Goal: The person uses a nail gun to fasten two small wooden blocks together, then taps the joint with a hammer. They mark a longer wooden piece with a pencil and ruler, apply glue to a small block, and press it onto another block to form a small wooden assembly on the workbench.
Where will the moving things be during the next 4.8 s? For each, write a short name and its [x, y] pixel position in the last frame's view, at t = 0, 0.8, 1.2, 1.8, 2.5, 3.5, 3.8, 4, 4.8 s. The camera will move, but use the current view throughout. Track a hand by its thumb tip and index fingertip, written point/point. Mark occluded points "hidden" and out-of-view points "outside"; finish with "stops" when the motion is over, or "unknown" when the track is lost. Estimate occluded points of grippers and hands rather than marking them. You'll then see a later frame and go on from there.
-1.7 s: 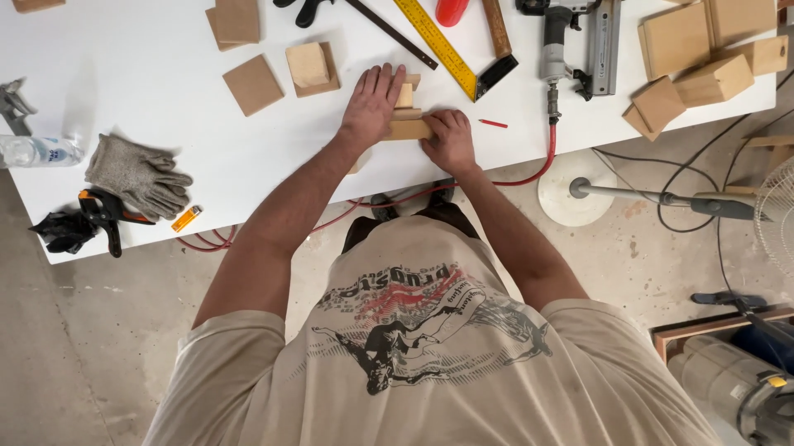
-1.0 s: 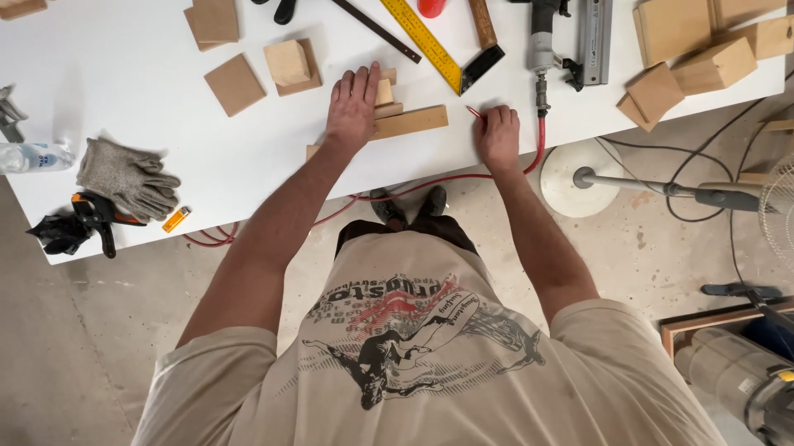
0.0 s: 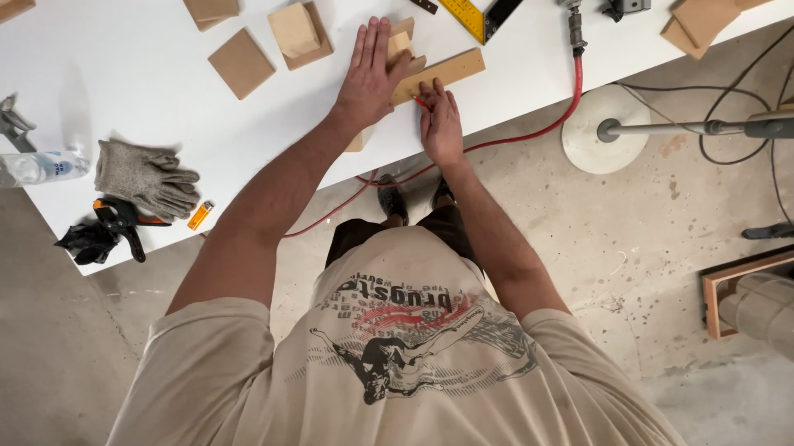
short red pencil: [422, 104] [427, 104] [402, 106] [400, 101] [422, 89] [421, 97] [421, 99] stops
left hand: [391, 103]/[408, 51] [395, 104]/[409, 51] [401, 100]/[407, 54] [402, 90]/[409, 43] [397, 108]/[411, 44] [390, 80]/[368, 12] [405, 81]/[398, 17] [410, 73]/[396, 18] [405, 104]/[404, 43]
right hand: [427, 107]/[424, 104] [429, 112]/[429, 107] [403, 108]/[401, 103] [395, 99]/[396, 96] [421, 90]/[422, 90] [437, 91]/[437, 87] [421, 101]/[430, 100] [420, 103]/[426, 101] [414, 103]/[417, 99]

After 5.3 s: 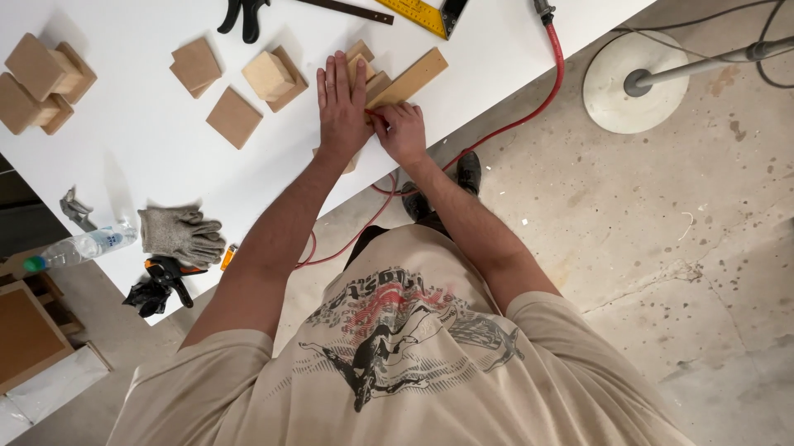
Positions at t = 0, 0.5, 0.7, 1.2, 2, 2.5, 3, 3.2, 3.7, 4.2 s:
short red pencil: [371, 113] [384, 105] [396, 95] [439, 100] hidden hidden [438, 58] [437, 55] [435, 62] [435, 62]
long wooden strip: [397, 90] [397, 90] [397, 90] [397, 90] [416, 89] [355, 159] [224, 167] [219, 158] [215, 169] [215, 169]
wooden assembly with brown square plates: [361, 69] [361, 69] [362, 70] [349, 58] [346, 65] stops
left hand: [371, 100]/[360, 62] [388, 110]/[362, 62] [382, 122]/[363, 63] [344, 54]/[317, 24] [314, 87]/[301, 86] [369, 174]/[355, 151] [243, 171]/[222, 178] [236, 163]/[216, 172] [257, 155]/[244, 151] [343, 145]/[329, 161]
right hand: [374, 116]/[374, 117] [385, 107]/[382, 108] [397, 95]/[397, 93] [449, 108]/[436, 94] [454, 92]/[448, 71] [405, 136]/[410, 115] [441, 65]/[448, 61] [433, 63]/[445, 48] outside outside

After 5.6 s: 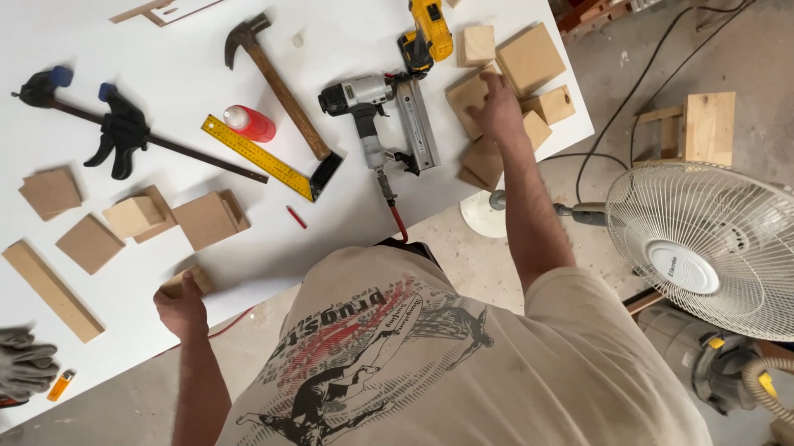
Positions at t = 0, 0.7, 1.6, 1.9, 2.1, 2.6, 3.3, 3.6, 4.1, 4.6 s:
small tan wooden block: [186, 282] [187, 283] [190, 280] [190, 280] [199, 277] [136, 279] stops
pale wooden block: [479, 42] [503, 27] [167, 169] [134, 178] [214, 233] [232, 277] [188, 292] [179, 300] [155, 322] [174, 301]
pale wooden block: [464, 53] [515, 38] [177, 179] [176, 172] stops
left hand: [185, 273]/[171, 289] [188, 274]/[171, 289] [184, 332]/[179, 323] [183, 320]/[161, 307] [208, 288]/[189, 265] [192, 286]/[180, 264] [192, 303]/[177, 278] [161, 306]/[173, 279] [139, 299]/[179, 278] [144, 289]/[174, 275]
right hand: [466, 111]/[481, 76] [486, 49]/[515, 20] [190, 189]/[150, 154] [132, 208]/[128, 162] [208, 259]/[225, 217] [243, 297]/[223, 259] [212, 308]/[192, 278] [206, 321]/[191, 286] [171, 346]/[156, 337] [280, 161]/[290, 150]

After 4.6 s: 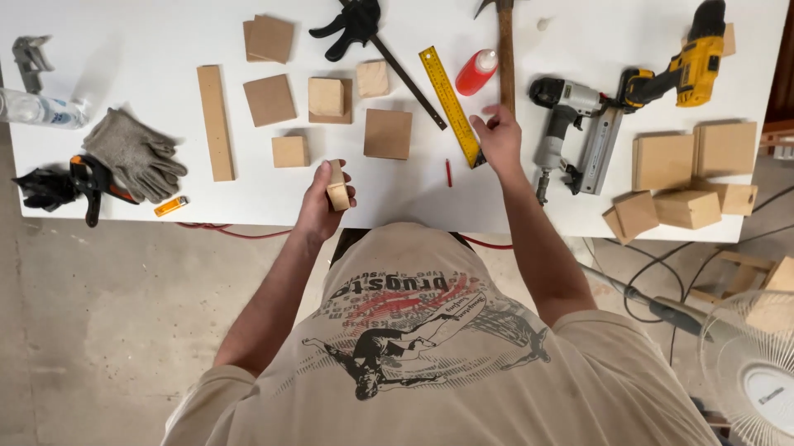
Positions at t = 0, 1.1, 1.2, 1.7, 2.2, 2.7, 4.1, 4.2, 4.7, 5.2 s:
pale wooden block: [336, 186] [342, 209] [351, 206] [367, 205] [360, 205] stops
red glue bottle: [476, 72] [527, 128] [480, 158] [396, 205] [382, 203] [392, 209] [384, 197] [386, 192] [382, 198] [407, 194]
left hand: [326, 162]/[344, 164] [316, 184]/[356, 182] [322, 178]/[366, 179] [348, 170]/[386, 181] [339, 170]/[377, 182] [339, 170]/[378, 182] [339, 164]/[378, 181] stops
right hand: [475, 117]/[485, 112] [555, 121]/[569, 88] [483, 148]/[503, 120] [362, 216]/[395, 176] [351, 220]/[387, 157] [355, 216]/[393, 175] [350, 204]/[385, 164] [350, 193]/[384, 156] [348, 209]/[388, 163] [392, 193]/[428, 153]

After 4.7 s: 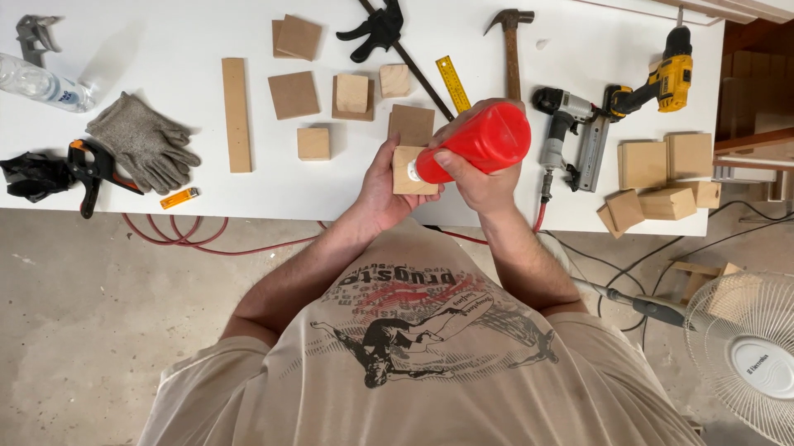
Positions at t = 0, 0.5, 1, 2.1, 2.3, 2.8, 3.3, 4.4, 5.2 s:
pale wooden block: [414, 171] [417, 172] [420, 167] [391, 162] [397, 157] [409, 119] stops
red glue bottle: [478, 144] [511, 133] [532, 115] [508, 75] stops
left hand: [398, 134]/[432, 150] [399, 134]/[437, 152] [400, 130]/[444, 144] [381, 151]/[385, 147] [388, 150]/[390, 140] [405, 142]/[401, 96] [405, 137]/[411, 94] [405, 114]/[401, 92] [406, 120]/[400, 98]
right hand: [433, 161]/[485, 110] [493, 135]/[530, 97] [552, 103]/[546, 82] [524, 85]/[496, 88] [481, 112]/[477, 123] [441, 155]/[444, 106] [429, 140]/[432, 103] [446, 108]/[445, 106] [423, 118]/[432, 113]

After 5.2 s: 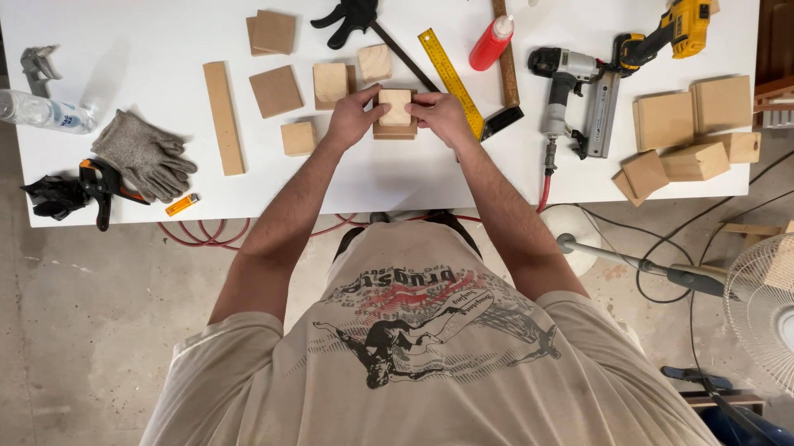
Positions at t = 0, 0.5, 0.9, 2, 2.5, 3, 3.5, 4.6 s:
left hand: [387, 108]/[379, 86] [386, 108]/[380, 87] [386, 108]/[379, 87] [387, 109]/[380, 88] [388, 108]/[381, 86] [386, 102]/[378, 84] [356, 122]/[357, 113] [420, 74]/[404, 92]
right hand: [402, 105]/[415, 97] [403, 106]/[416, 98] [404, 105]/[418, 102] [403, 107]/[418, 105] [405, 108]/[418, 104] [414, 102]/[423, 102] [355, 86]/[377, 94] [360, 74]/[367, 68]

